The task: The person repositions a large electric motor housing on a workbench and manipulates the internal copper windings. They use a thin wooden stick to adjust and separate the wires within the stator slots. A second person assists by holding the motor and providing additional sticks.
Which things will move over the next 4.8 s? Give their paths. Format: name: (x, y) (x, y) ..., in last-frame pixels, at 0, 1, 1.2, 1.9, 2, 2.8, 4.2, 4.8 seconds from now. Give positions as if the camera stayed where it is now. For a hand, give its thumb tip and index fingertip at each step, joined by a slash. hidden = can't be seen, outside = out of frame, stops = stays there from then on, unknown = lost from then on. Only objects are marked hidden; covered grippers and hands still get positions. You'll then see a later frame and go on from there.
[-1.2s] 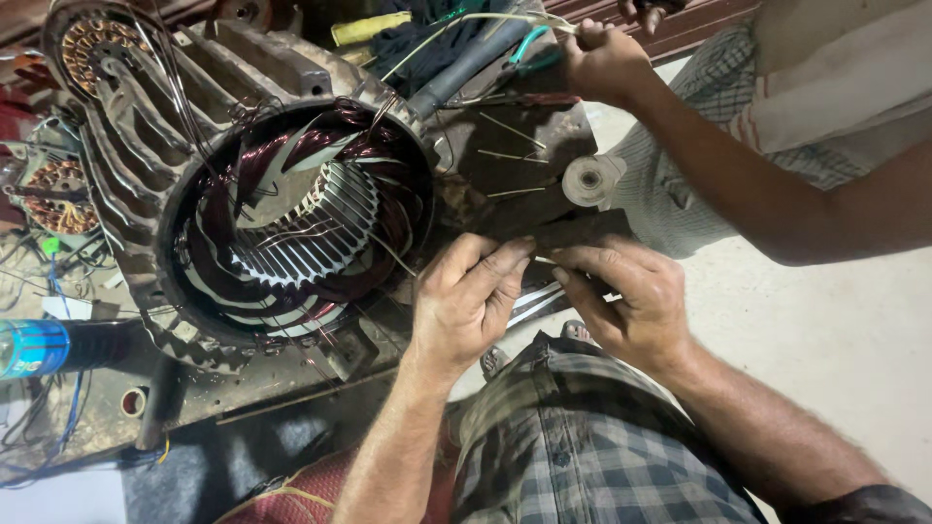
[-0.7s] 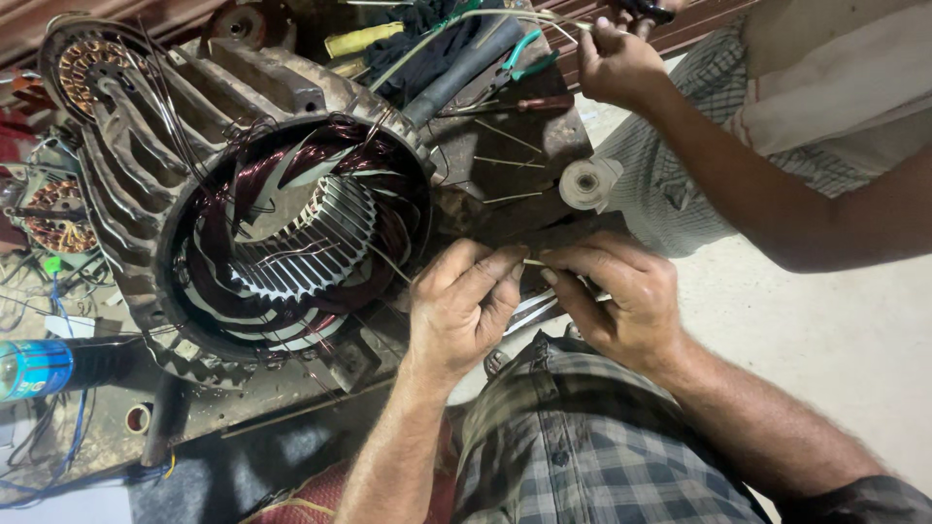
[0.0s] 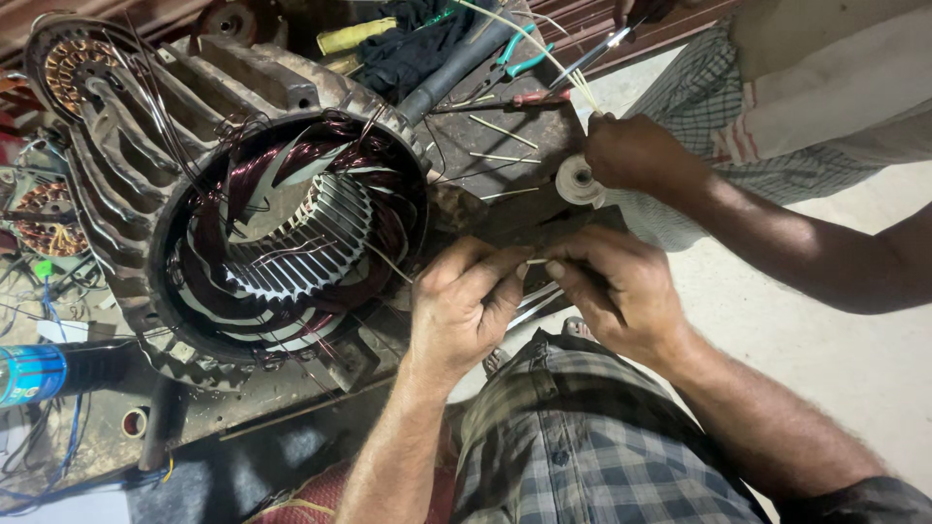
thin cream stick-like sleeve: (539, 261) (544, 269) (546, 269) hidden hidden (591, 243) (589, 239) (560, 279)
left hand: (522, 268)/(525, 251) (529, 277)/(533, 260) (526, 276)/(536, 261) (528, 282)/(532, 264) (530, 282)/(532, 264) (519, 274)/(518, 263) (512, 273)/(515, 258) (490, 264)/(496, 243)
right hand: (555, 268)/(553, 254) (562, 279)/(560, 257) (558, 283)/(560, 258) (558, 281)/(562, 263) (559, 279)/(558, 263) (557, 267)/(545, 241) (548, 257)/(542, 250) (531, 280)/(517, 265)

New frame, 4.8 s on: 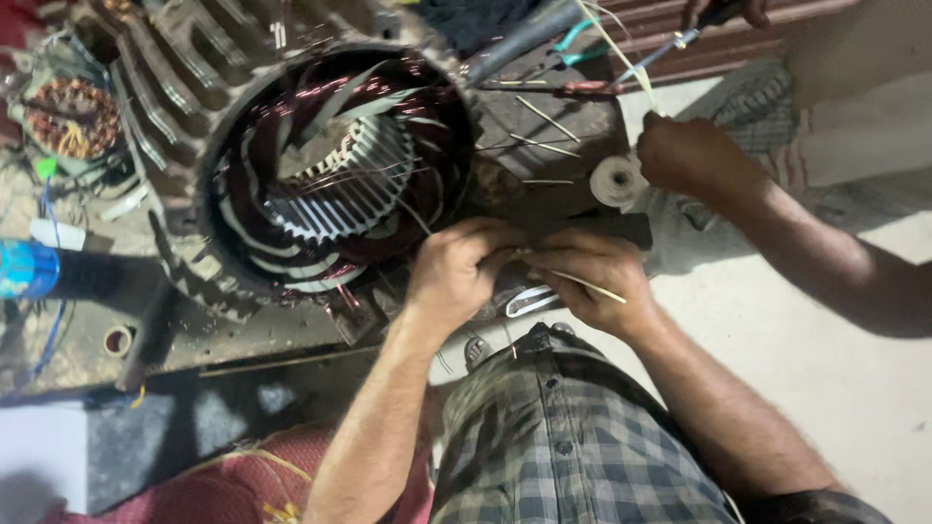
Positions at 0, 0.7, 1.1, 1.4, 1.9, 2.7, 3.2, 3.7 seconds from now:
thin cream stick-like sleeve: (574, 278) (447, 216) (453, 218) (456, 210) stops
thin cream stick-like sleeve: (548, 182) (548, 182) (548, 182) (548, 182) (585, 174) (640, 162) (670, 260) (695, 321)
left hand: (506, 252)/(515, 232) (434, 340)/(430, 310) (458, 373)/(468, 343) (470, 369)/(473, 344) (472, 275)/(462, 255) (476, 145)/(497, 149) (560, 247)/(578, 254) (596, 277)/(607, 272)
right hand: (543, 275)/(533, 257) (433, 210)/(422, 192) (442, 206)/(435, 194) (527, 225)/(529, 208) (559, 183)/(563, 182) (624, 171)/(622, 158) (652, 244)/(658, 229) (664, 312)/(682, 306)

